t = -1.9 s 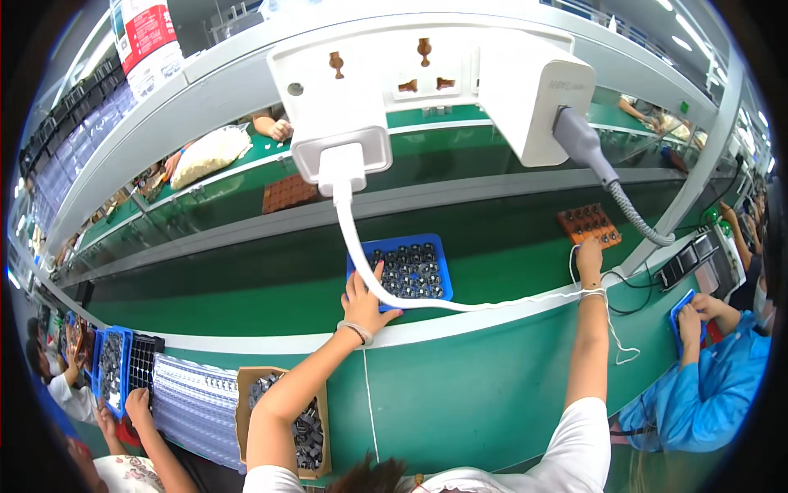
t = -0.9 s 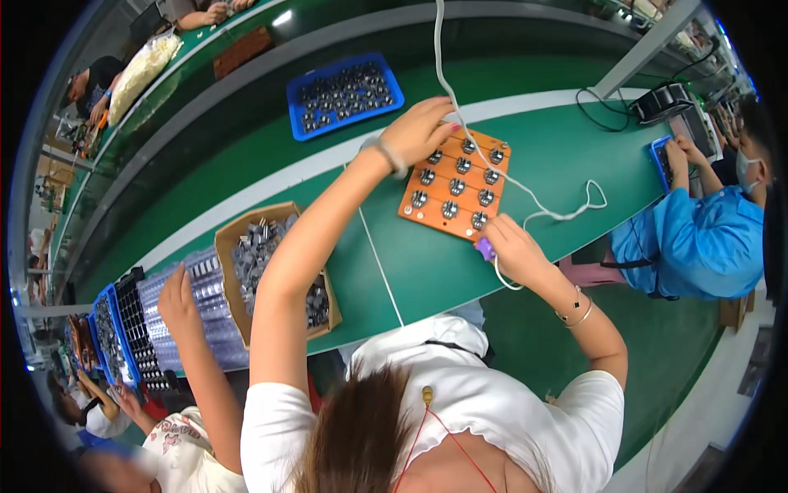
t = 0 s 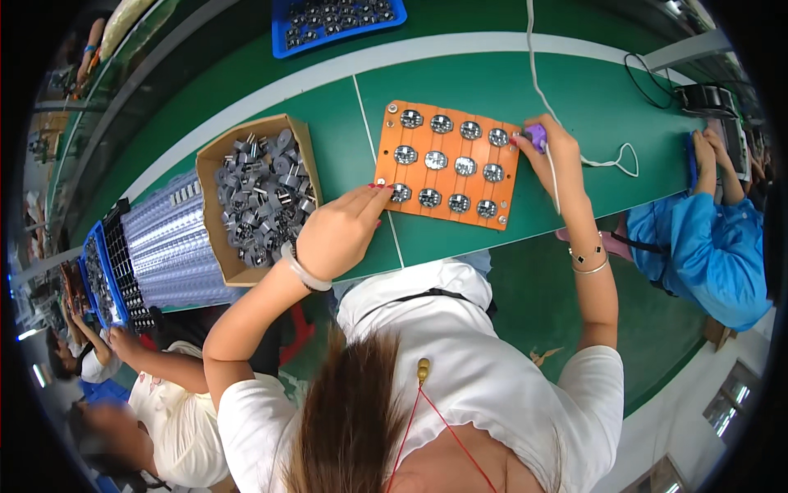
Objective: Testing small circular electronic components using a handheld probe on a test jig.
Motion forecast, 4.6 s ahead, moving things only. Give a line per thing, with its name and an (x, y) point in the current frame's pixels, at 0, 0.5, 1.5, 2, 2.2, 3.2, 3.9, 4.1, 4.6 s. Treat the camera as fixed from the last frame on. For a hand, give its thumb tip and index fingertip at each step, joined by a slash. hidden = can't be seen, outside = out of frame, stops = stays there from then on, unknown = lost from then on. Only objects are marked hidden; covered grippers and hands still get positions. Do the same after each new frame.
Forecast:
orange test jig with round components: (448, 165) (432, 162) stops
purple handheld probe with white cable: (534, 136) (529, 140) (480, 183) (477, 198) (470, 205) (446, 168) (460, 154) (456, 155) (466, 154)
left hand: (374, 219)/(387, 188) (392, 220)/(393, 211) (396, 222)/(398, 211) (426, 219)/(431, 208) (431, 219)/(434, 208) (388, 188)/(396, 177) (399, 193)/(411, 180) (401, 185)/(408, 168) (403, 180)/(403, 155)
right hand: (517, 138)/(527, 126) (501, 145)/(521, 125) (453, 209)/(485, 167) (459, 218)/(476, 180) (453, 224)/(468, 186) (432, 188)/(447, 148) (437, 171)/(465, 135) (435, 174)/(461, 137) (443, 178)/(473, 134)

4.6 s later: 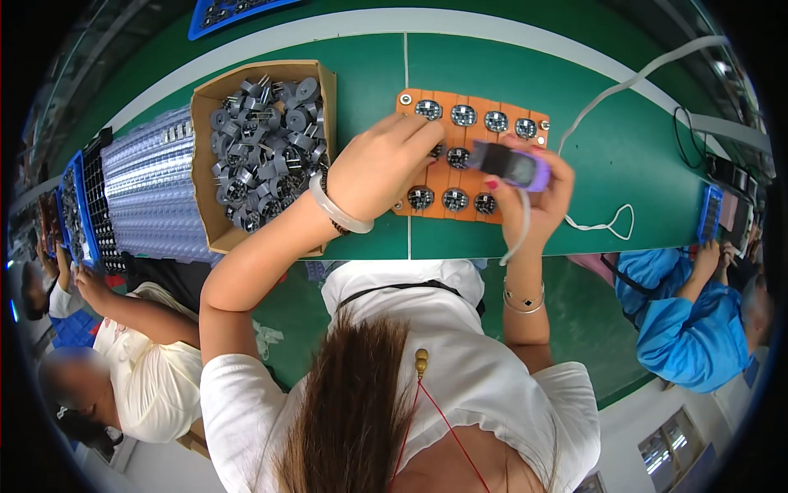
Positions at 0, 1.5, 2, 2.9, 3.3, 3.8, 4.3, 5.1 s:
purple handheld probe with white cable: (512, 166) (531, 130) (517, 136) (548, 142) (548, 139) (570, 149) (566, 149) (557, 180)
left hand: (432, 167)/(441, 143) (456, 128)/(467, 112) (477, 137)/(483, 120) (497, 135)/(507, 127) (509, 134)/(515, 124) (517, 136)/(530, 124) (527, 146)/(530, 135) (517, 179)/(523, 173)
right hand: (480, 182)/(526, 148) (513, 145)/(549, 116) (499, 154)/(529, 117) (530, 151)/(560, 124) (529, 151)/(561, 121) (558, 159)/(586, 136) (551, 159)/(579, 134) (540, 191)/(565, 163)

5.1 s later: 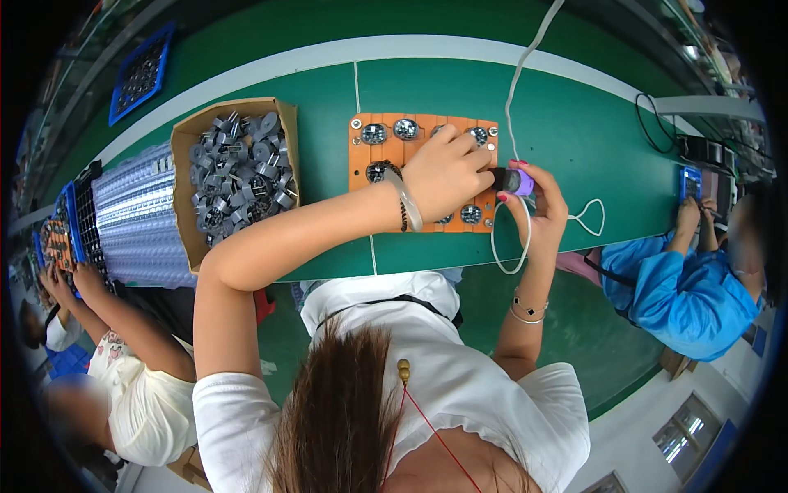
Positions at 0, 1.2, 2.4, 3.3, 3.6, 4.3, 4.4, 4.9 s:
purple handheld probe with white cable: (513, 181) (513, 194) (516, 185) (494, 193) (539, 196) (502, 224) (502, 225) (493, 236)
left hand: (474, 185)/(478, 179) (438, 182)/(446, 173) (450, 184)/(456, 169) (458, 197)/(466, 177) (439, 188)/(446, 175) (414, 235)/(418, 223) (429, 236)/(434, 223) (456, 236)/(457, 228)
right hand: (499, 194)/(519, 163) (497, 208)/(525, 177) (503, 198)/(531, 172) (478, 206)/(510, 173) (522, 209)/(565, 184) (484, 241)/(521, 210) (485, 241)/(520, 211) (472, 249)/(502, 217)

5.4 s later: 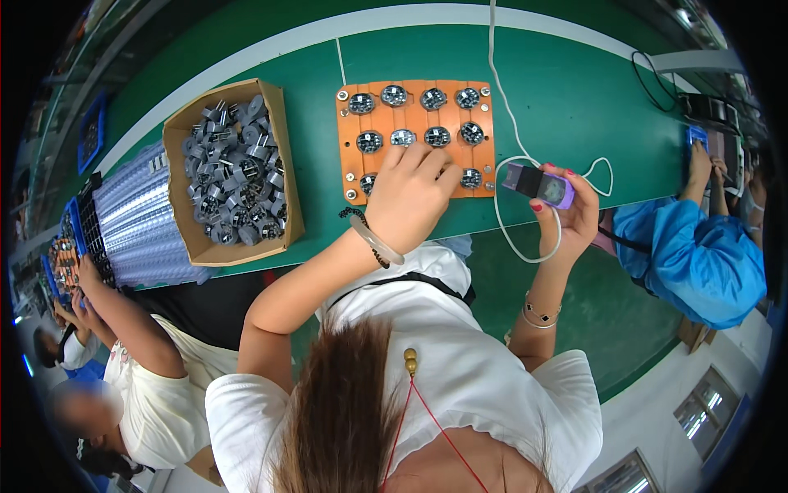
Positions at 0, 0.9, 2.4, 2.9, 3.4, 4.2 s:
orange test jig with round components: (416, 141) (427, 141) outside outside stops
purple handheld probe with white cable: (540, 186) (539, 176) (535, 190) (542, 178) (535, 190) (529, 209)
left hand: (443, 189)/(450, 180) (450, 186)/(458, 175) outside (420, 173)/(405, 131) (376, 214)/(380, 206) (381, 231)/(385, 221)
right hand: (526, 204)/(566, 172) (524, 192)/(558, 164) (512, 172)/(529, 167) (538, 161)/(533, 155) (534, 178)/(528, 166) (531, 201)/(526, 185)

